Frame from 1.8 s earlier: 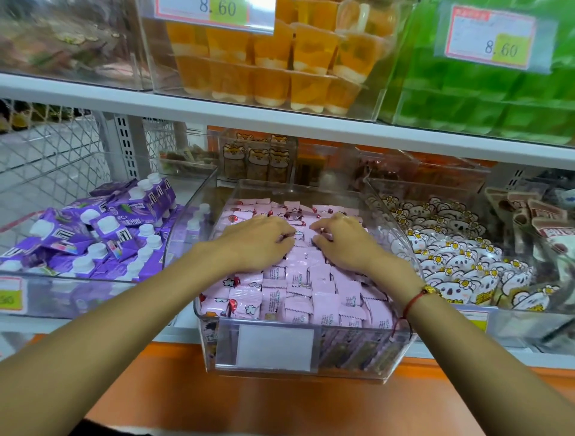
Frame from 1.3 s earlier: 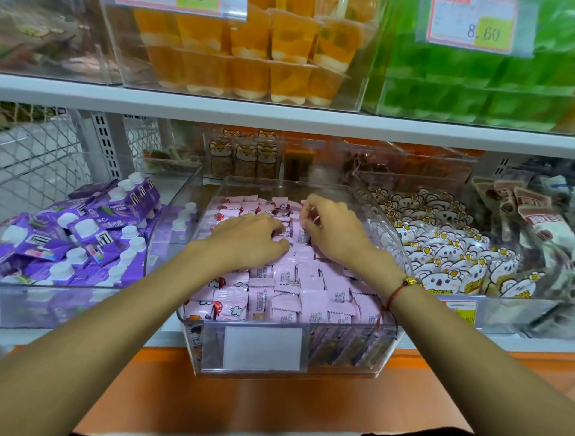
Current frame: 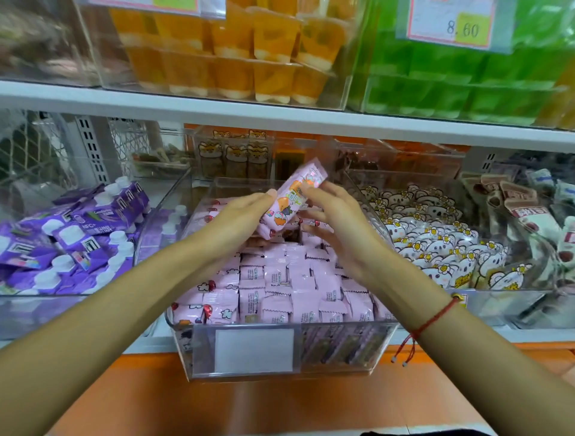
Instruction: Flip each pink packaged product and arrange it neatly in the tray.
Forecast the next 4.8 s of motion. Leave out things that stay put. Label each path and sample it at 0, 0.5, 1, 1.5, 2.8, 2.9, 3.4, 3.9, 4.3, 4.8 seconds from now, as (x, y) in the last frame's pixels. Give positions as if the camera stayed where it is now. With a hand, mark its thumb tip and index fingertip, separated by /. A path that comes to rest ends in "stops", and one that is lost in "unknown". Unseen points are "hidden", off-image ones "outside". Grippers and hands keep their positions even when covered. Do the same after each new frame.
pink wrapped snack bar: (292, 199) (289, 211) (327, 190) (316, 204) (286, 232) (287, 233) hidden hidden hidden hidden
pink wrapped snack bar: hidden hidden hidden hidden hidden (310, 240) (311, 236) (321, 199) (295, 193) (296, 198)
left hand: (274, 190)/(286, 206) (286, 209)/(276, 198) (276, 221)/(283, 197) (280, 230)/(283, 213) (267, 231)/(273, 221) (272, 226)/(283, 213) (297, 241)/(309, 235) (289, 221)/(279, 188) (301, 207)/(295, 207) (291, 182)/(292, 191)
right hand: (301, 185)/(306, 183) (302, 208)/(332, 173) (310, 199)/(331, 183) (312, 200)/(330, 188) (303, 228)/(285, 220) (315, 207)/(298, 196) (307, 227)/(306, 230) (361, 171)/(353, 175) (327, 179)/(331, 160) (292, 209)/(288, 193)

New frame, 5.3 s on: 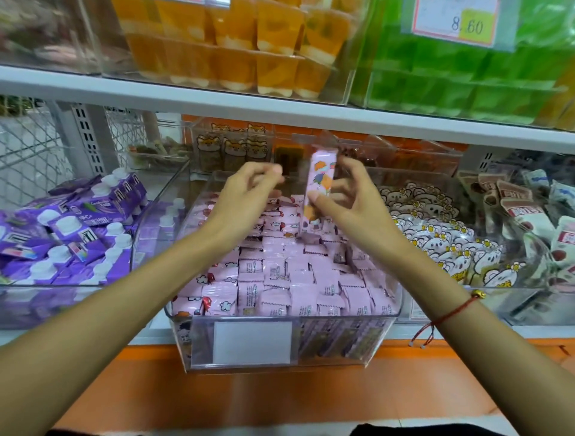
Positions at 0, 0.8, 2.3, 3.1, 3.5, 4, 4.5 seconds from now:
pink wrapped snack bar: (317, 191) (311, 219) hidden hidden hidden hidden hidden
pink wrapped snack bar: hidden hidden (326, 215) (288, 209) (290, 207) (329, 178) (337, 202)
left hand: (283, 172)/(282, 168) (282, 228)/(286, 220) (297, 230)/(309, 222) (287, 197)/(293, 207) (280, 178)/(283, 196) (298, 210)/(299, 184) (304, 229)/(310, 220)
right hand: (309, 192)/(327, 158) (308, 226)/(305, 210) (329, 201)/(328, 204) (318, 167)/(315, 159) (283, 213)/(281, 199) (322, 187)/(329, 146) (332, 209)/(344, 179)

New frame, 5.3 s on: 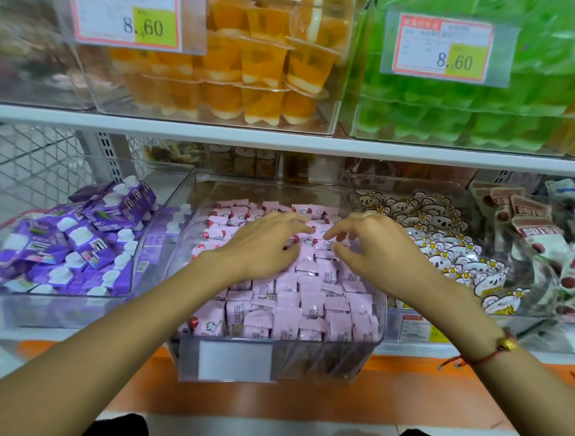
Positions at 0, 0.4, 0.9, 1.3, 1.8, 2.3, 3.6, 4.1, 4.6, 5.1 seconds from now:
pink wrapped snack bar: hidden hidden hidden (247, 242) (258, 214) (225, 226) (250, 242) hidden hidden hidden
left hand: (301, 243)/(317, 226) (181, 250)/(186, 217) (188, 249)/(194, 225) (188, 247)/(191, 225) (244, 264)/(236, 205) (199, 210)/(215, 226) (223, 237)/(239, 227) (218, 276)/(223, 269) (228, 271)/(245, 261) (227, 275)/(244, 261)
right hand: (329, 240)/(319, 232) (249, 231)/(245, 234) (240, 250)/(244, 246) (243, 220)/(247, 226) (292, 190)/(281, 195) (240, 197)/(249, 170) (241, 246)/(245, 226) (242, 247)/(245, 251) (248, 260)/(238, 255) (244, 256)/(244, 259)

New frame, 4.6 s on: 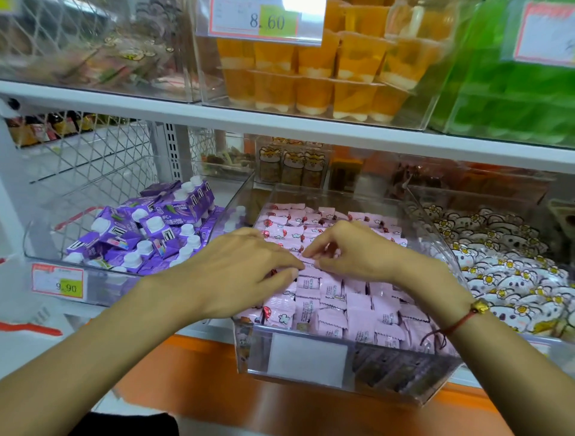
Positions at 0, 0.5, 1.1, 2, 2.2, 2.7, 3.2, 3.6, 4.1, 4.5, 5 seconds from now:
pink wrapped snack bar: (310, 261) (310, 261) (335, 205) (347, 196) (345, 217) (311, 260) hidden hidden hidden hidden hidden
pink wrapped snack bar: hidden hidden (308, 287) (308, 287) (308, 287) (308, 287) (308, 287) (308, 287) (308, 277) (340, 218) (314, 214)
left hand: (301, 265)/(313, 259) (299, 270)/(310, 260) (308, 254)/(300, 217) (304, 227)/(296, 214) (300, 269)/(309, 258) (297, 261)/(297, 263) (295, 264)/(304, 254) (303, 276)/(317, 263) (303, 279)/(313, 274) (302, 268)/(306, 267) (308, 231)/(310, 207)
right hand: (312, 261)/(300, 255) (309, 256)/(308, 259) (383, 178)/(369, 181) (337, 200)/(350, 191) (342, 209)/(363, 203) (316, 247)/(312, 234) (311, 256)/(303, 252) (297, 273)/(300, 258) (302, 258)/(302, 262) (381, 176)/(367, 188) (359, 197)/(351, 223)

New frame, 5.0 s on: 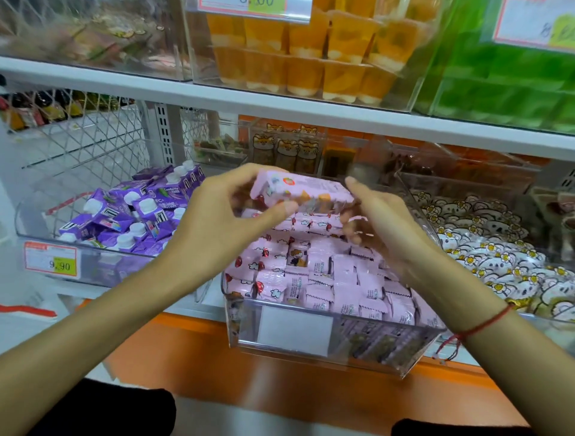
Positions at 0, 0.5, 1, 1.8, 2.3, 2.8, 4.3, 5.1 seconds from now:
pink wrapped snack bar: (302, 191) (288, 210) (322, 212) (300, 255) hidden hidden hidden hidden
pink wrapped snack bar: (296, 287) (296, 287) (296, 287) (296, 287) (295, 282) (301, 256) (313, 240) (294, 286)
left hand: (296, 208)/(298, 185) (300, 210)/(275, 177) (289, 264)/(299, 258) (292, 262)/(302, 243) (288, 285)/(294, 256) (287, 284)/(293, 243) (292, 287)/(291, 263) (300, 276)/(298, 261)
right hand: (347, 179)/(339, 203) (290, 215)/(278, 177) (325, 202)/(352, 171) (298, 251)/(290, 234) (281, 285)/(287, 257) (298, 224)/(302, 214) (304, 235)/(330, 204) (306, 255)/(294, 259)

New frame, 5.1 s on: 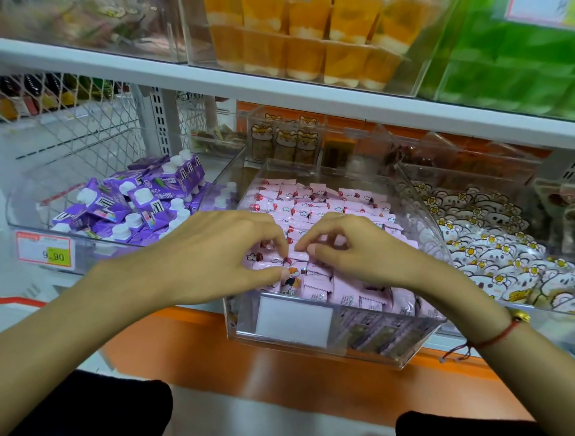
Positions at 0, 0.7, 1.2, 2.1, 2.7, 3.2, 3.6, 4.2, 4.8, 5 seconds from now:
pink wrapped snack bar: (315, 288) (315, 288) (312, 286) (315, 215) (325, 219) (325, 255) (315, 287) stops
pink wrapped snack bar: hidden hidden hidden hidden hidden hidden (319, 255) (319, 258) (350, 222) (357, 215)
left hand: (299, 267)/(297, 251) (302, 256)/(307, 254) (305, 258)/(306, 263) (288, 189)/(297, 201) (314, 205)/(314, 175) (292, 249)/(299, 247) (292, 253)/(301, 244) (320, 273)/(315, 247) (319, 272)/(311, 246) (332, 235)/(321, 197)
right hand: (306, 246)/(293, 250) (317, 288)/(314, 279) (310, 275)/(311, 282) (343, 204)/(338, 180) (321, 219)/(332, 171) (318, 254)/(334, 219) (314, 282)/(306, 278) (314, 270)/(315, 265) (385, 177)/(376, 190) (397, 192)/(380, 198)

